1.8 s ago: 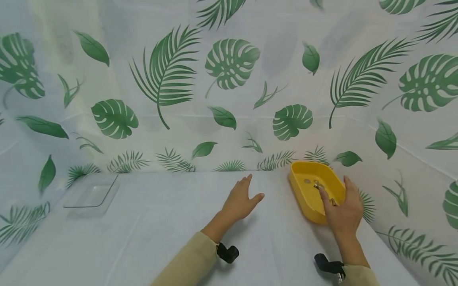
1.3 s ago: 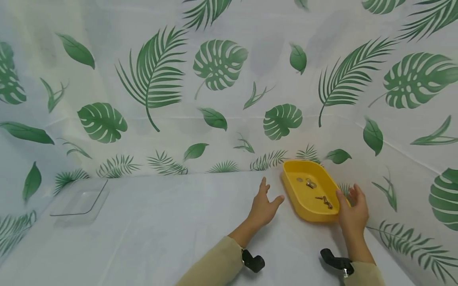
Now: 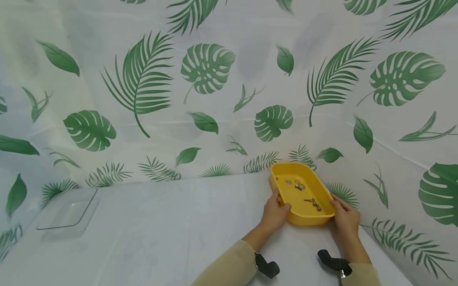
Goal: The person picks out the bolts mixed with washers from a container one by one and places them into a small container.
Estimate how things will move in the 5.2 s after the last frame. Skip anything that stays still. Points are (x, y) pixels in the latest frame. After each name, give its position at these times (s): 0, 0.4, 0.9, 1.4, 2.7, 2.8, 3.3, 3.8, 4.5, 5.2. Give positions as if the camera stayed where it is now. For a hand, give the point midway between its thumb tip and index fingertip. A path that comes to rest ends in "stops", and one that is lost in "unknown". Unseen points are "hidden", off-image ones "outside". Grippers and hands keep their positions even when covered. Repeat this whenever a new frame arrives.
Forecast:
yellow plastic tray: (303, 193) (295, 194) (281, 194) (263, 194) (209, 199) (206, 198) (201, 198) stops
small metal bolt: (319, 209) (313, 210) (297, 210) (281, 209) (227, 213) (223, 212) (220, 211) (220, 212) (219, 213) (215, 213)
left hand: (291, 194) (283, 195) (268, 196) (250, 195) (194, 200) (191, 200) (186, 203) (189, 201) (186, 197) (184, 193)
right hand: (340, 196) (333, 194) (317, 194) (300, 194) (245, 196) (241, 196) (234, 194) stops

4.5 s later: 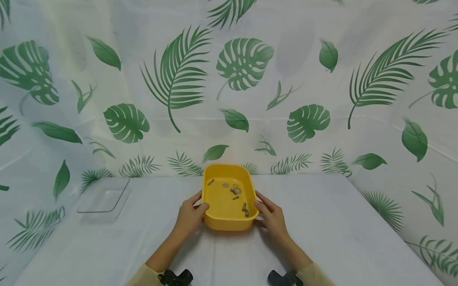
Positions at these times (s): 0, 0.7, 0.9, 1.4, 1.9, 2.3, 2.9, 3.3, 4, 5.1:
yellow plastic tray: (230, 197) (227, 197) (226, 197) (220, 198) (220, 196) (220, 196) (219, 197) (213, 198) stops
small metal bolt: (247, 214) (243, 214) (242, 214) (236, 212) (236, 207) (238, 205) (236, 205) (231, 206) stops
small metal bolt: hidden hidden hidden hidden hidden (238, 194) (237, 193) (231, 193) stops
left hand: (213, 195) (212, 190) (209, 190) (203, 187) (202, 189) (203, 193) (202, 195) (196, 198) (205, 183) (234, 202)
right hand: (262, 195) (261, 196) (260, 197) (258, 199) (257, 199) (255, 200) (248, 201) (242, 203) stops

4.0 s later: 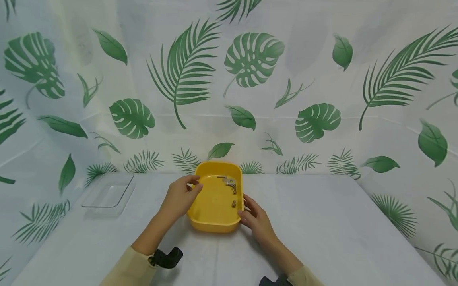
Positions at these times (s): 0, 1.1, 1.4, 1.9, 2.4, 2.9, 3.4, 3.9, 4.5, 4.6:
left hand: (209, 181) (238, 202) (241, 203) (243, 200) (244, 202) (245, 201) (243, 198) (246, 198) (244, 194) (242, 192)

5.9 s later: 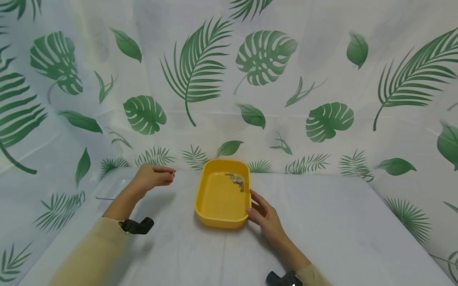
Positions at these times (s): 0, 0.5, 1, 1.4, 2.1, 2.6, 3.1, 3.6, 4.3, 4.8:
small metal bolt: (174, 174) (144, 170) (136, 179) (139, 182) (141, 185) stops
left hand: (182, 173) (152, 170) (141, 180) (142, 183) (141, 184) (142, 183) (166, 164) (212, 168) (243, 174) (247, 179)

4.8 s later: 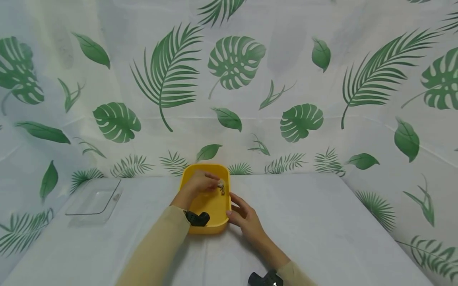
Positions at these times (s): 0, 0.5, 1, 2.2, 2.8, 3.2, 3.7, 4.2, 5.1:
small metal bolt: (223, 192) (223, 192) (223, 191) (224, 185) (224, 181) (217, 181) (201, 179) (178, 182) (139, 180)
left hand: (227, 182) (229, 188) (230, 188) (233, 185) (232, 183) (224, 180) (210, 179) (187, 180) (149, 178)

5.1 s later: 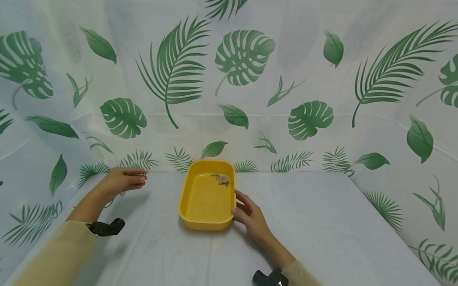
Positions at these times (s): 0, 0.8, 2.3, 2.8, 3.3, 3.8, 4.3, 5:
small metal bolt: (145, 176) (116, 178) (120, 187) (120, 188) (118, 193) stops
left hand: (155, 174) (124, 177) (124, 188) (124, 188) (131, 179) (157, 163) (187, 160) (217, 163)

